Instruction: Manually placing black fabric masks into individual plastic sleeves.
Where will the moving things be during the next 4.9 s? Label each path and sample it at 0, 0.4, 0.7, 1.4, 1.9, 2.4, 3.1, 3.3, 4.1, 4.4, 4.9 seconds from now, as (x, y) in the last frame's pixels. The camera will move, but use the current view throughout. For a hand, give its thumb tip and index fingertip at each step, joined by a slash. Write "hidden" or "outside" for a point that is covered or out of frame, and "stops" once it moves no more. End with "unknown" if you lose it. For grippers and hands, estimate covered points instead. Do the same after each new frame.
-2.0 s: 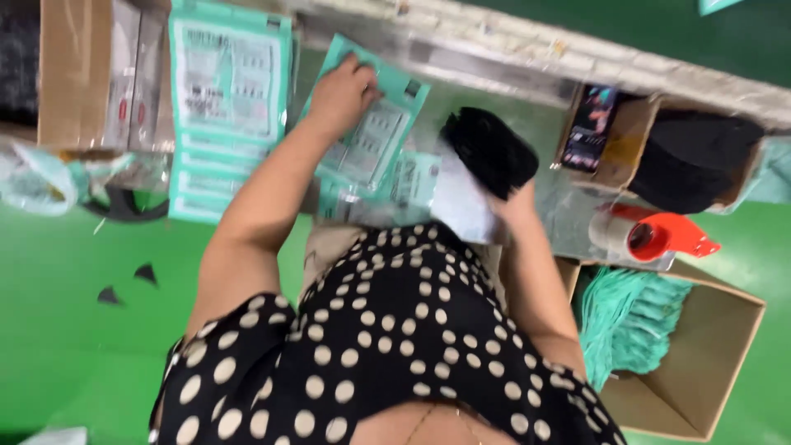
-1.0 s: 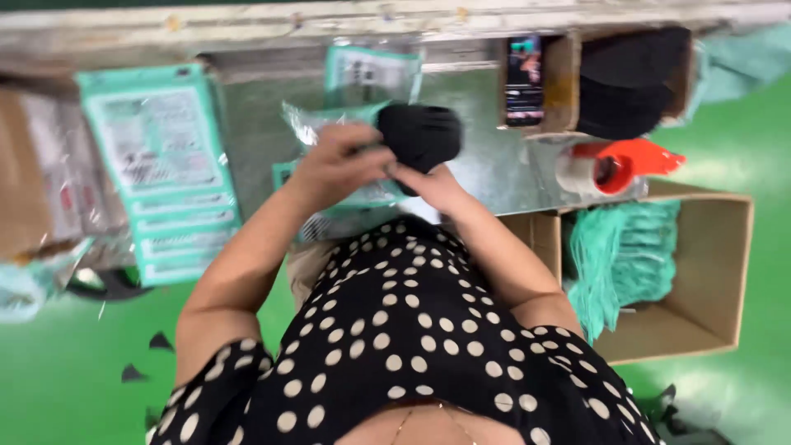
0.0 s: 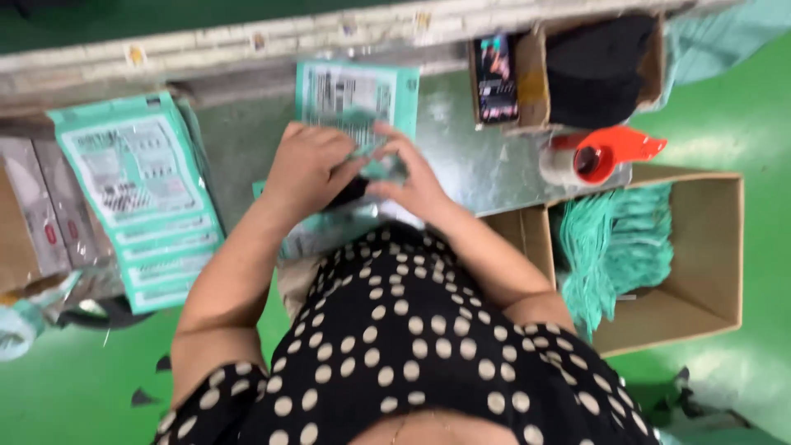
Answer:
stack of black masks: (350, 190) (435, 129) (486, 92) (611, 2) outside stops
teal plastic sleeve: (346, 192) (356, 195) (359, 195) (572, 25) outside stops
teal plastic sleeve: (357, 105) (409, 105) (440, 90) (439, 88) (306, 117) (137, 183) (133, 175) stops
thick stack of black masks: (597, 69) (597, 69) (597, 69) (597, 69) (597, 69) (597, 69) (582, 66) (587, 63) (424, 140) (377, 148) (385, 166)
left hand: (360, 161)/(352, 152) (375, 179)/(368, 174) (372, 178)/(371, 173) (377, 106)/(396, 85) (294, 166)/(298, 155) (153, 215)/(142, 196) (294, 178)/(281, 147) (300, 182)/(291, 155) (348, 199)/(334, 99) (347, 200)/(333, 118) (357, 190)/(346, 124)
right hand: (369, 191)/(376, 158) (381, 182)/(389, 157) (386, 180)/(379, 165) (541, 91)/(524, 86) (496, 129)/(489, 125) (406, 143)/(399, 139) (622, 19)/(664, 46) (608, 23)/(629, 58) (433, 176)/(469, 106) (381, 190)/(394, 126) (373, 183)/(379, 134)

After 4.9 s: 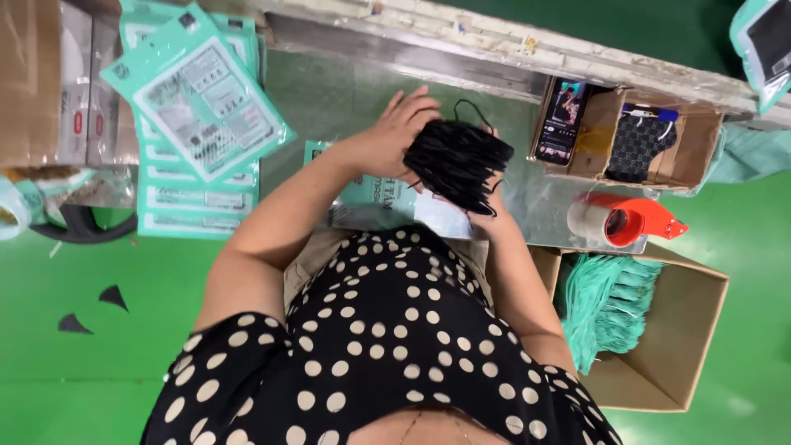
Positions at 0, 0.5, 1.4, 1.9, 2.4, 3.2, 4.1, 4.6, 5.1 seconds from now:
thick stack of black masks: (457, 164) (416, 181) (214, 263) (212, 269) (177, 233) (311, 193) (347, 156) (439, 105) outside
yellow rubber band: hidden hidden hidden hidden hidden (363, 165) (343, 171) (431, 107) hidden
left hand: (425, 177)/(442, 112) (384, 198)/(388, 158) (187, 285)/(181, 277) (182, 284)/(179, 275) (104, 209)/(110, 176) (278, 202)/(279, 179) (331, 187)/(336, 159) (341, 173)/(334, 117) (333, 137)/(338, 111)
right hand: (445, 177)/(465, 133) (405, 198)/(387, 136) (14, 158)/(28, 154) outside outside (419, 143)/(390, 153) (381, 218)/(376, 191) (463, 144)/(464, 130) outside

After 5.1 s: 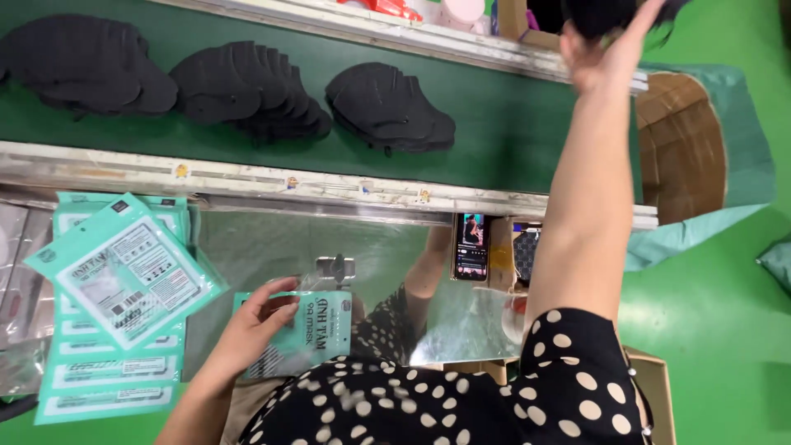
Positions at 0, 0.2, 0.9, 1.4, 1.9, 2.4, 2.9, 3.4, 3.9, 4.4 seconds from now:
teal plastic sleeve: (126, 272) (126, 272) (126, 272) (126, 272) (126, 272) (136, 297) (245, 285) (267, 350) (301, 326) (305, 346)
stack of black masks: (389, 109) (389, 109) (416, 262) (340, 309) (339, 328) (346, 299) (346, 285) (328, 297) (289, 343) (297, 360)
left hand: (293, 309)/(296, 282) (316, 288)/(316, 260) (395, 263)/(423, 244) (321, 330)/(308, 276) (303, 328)/(316, 299) (114, 270)/(92, 276) (263, 332)/(272, 320) (277, 304)/(271, 292) (295, 299)/(284, 296) (312, 320)/(303, 315)
right hand: (647, 12)/(602, 17) (595, 29)/(572, 36) (436, 292)/(469, 265) (349, 336)/(346, 301) (337, 334)/(353, 284) (353, 317)/(343, 302) (331, 314)/(338, 298) (336, 316)/(331, 301) (339, 325)/(342, 310) (331, 318)/(329, 310)

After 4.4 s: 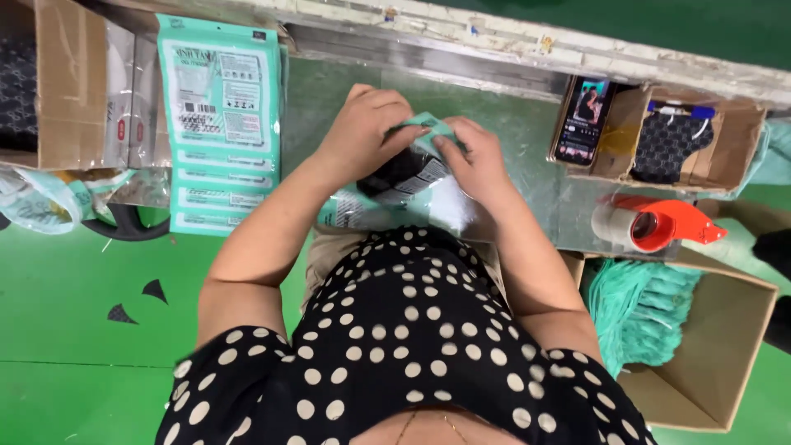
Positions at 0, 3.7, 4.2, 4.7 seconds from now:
teal plastic sleeve: (408, 163) outside hidden hidden
stack of black masks: (400, 173) outside hidden hidden
single black mask: hidden hidden outside (709, 138)
left hand: (421, 131)/(412, 125) outside unknown

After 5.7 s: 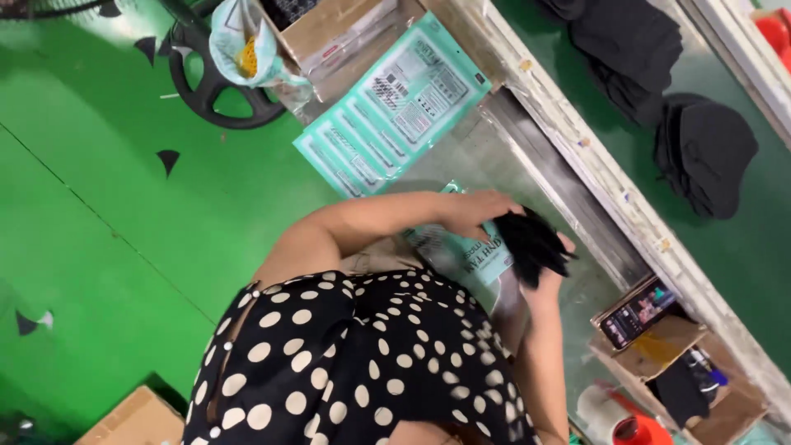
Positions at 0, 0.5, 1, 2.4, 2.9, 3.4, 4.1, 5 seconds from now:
stack of black masks: (534, 245) (631, 302) (567, 232) hidden hidden hidden hidden hidden
stack of black masks: (704, 151) (704, 151) (704, 151) (704, 151) (704, 151) (704, 151) (743, 234) (609, 267)
left hand: (488, 244)/(519, 215) (466, 188)/(481, 174) (523, 233)/(541, 202) unknown
right hand: (536, 251)/(542, 238) (586, 260)/(630, 227) (564, 254)/(623, 234) (512, 255)/(525, 240) (505, 259)/(513, 247) (521, 259)/(534, 244) (638, 302)/(746, 343) (556, 281)/(642, 276)

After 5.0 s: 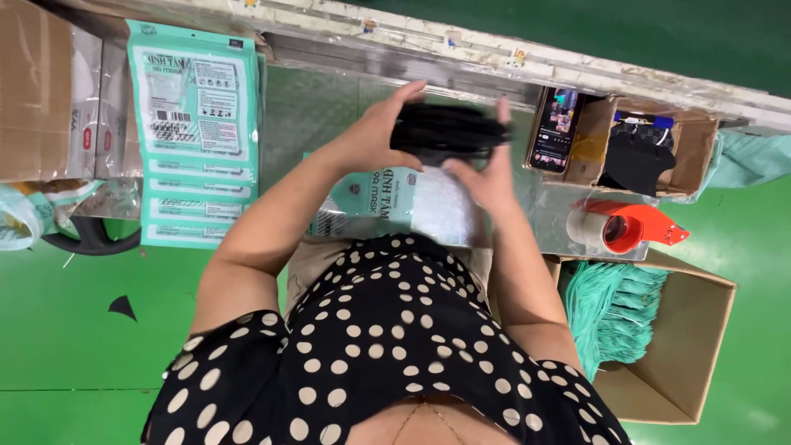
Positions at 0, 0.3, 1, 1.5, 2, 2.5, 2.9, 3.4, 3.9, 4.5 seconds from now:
stack of black masks: (447, 131) (436, 129) (476, 128) (431, 144) (445, 137) (421, 151) (383, 162) (428, 187) (438, 135) outside
teal plastic sleeve: (194, 89) (194, 89) (205, 98) (307, 104) (342, 131) (346, 153) (383, 176) (416, 185) (456, 138) outside
left hand: (418, 171)/(424, 82) (409, 143)/(405, 79) (224, 62)/(215, 47) (350, 128)/(361, 117) (385, 176)/(392, 172) (389, 121)/(386, 117) (422, 147)/(426, 145) (422, 156)/(419, 146) (442, 89)/(436, 84) (483, 100)/(537, 93)
right hand: (446, 164)/(506, 103) (428, 165)/(435, 146) (482, 156)/(544, 104) (425, 174)/(429, 144) (422, 162)/(422, 155) (406, 179)/(408, 158) (393, 186)/(395, 178) (421, 164)/(423, 149) (500, 147)/(495, 144) (514, 134)/(596, 109)

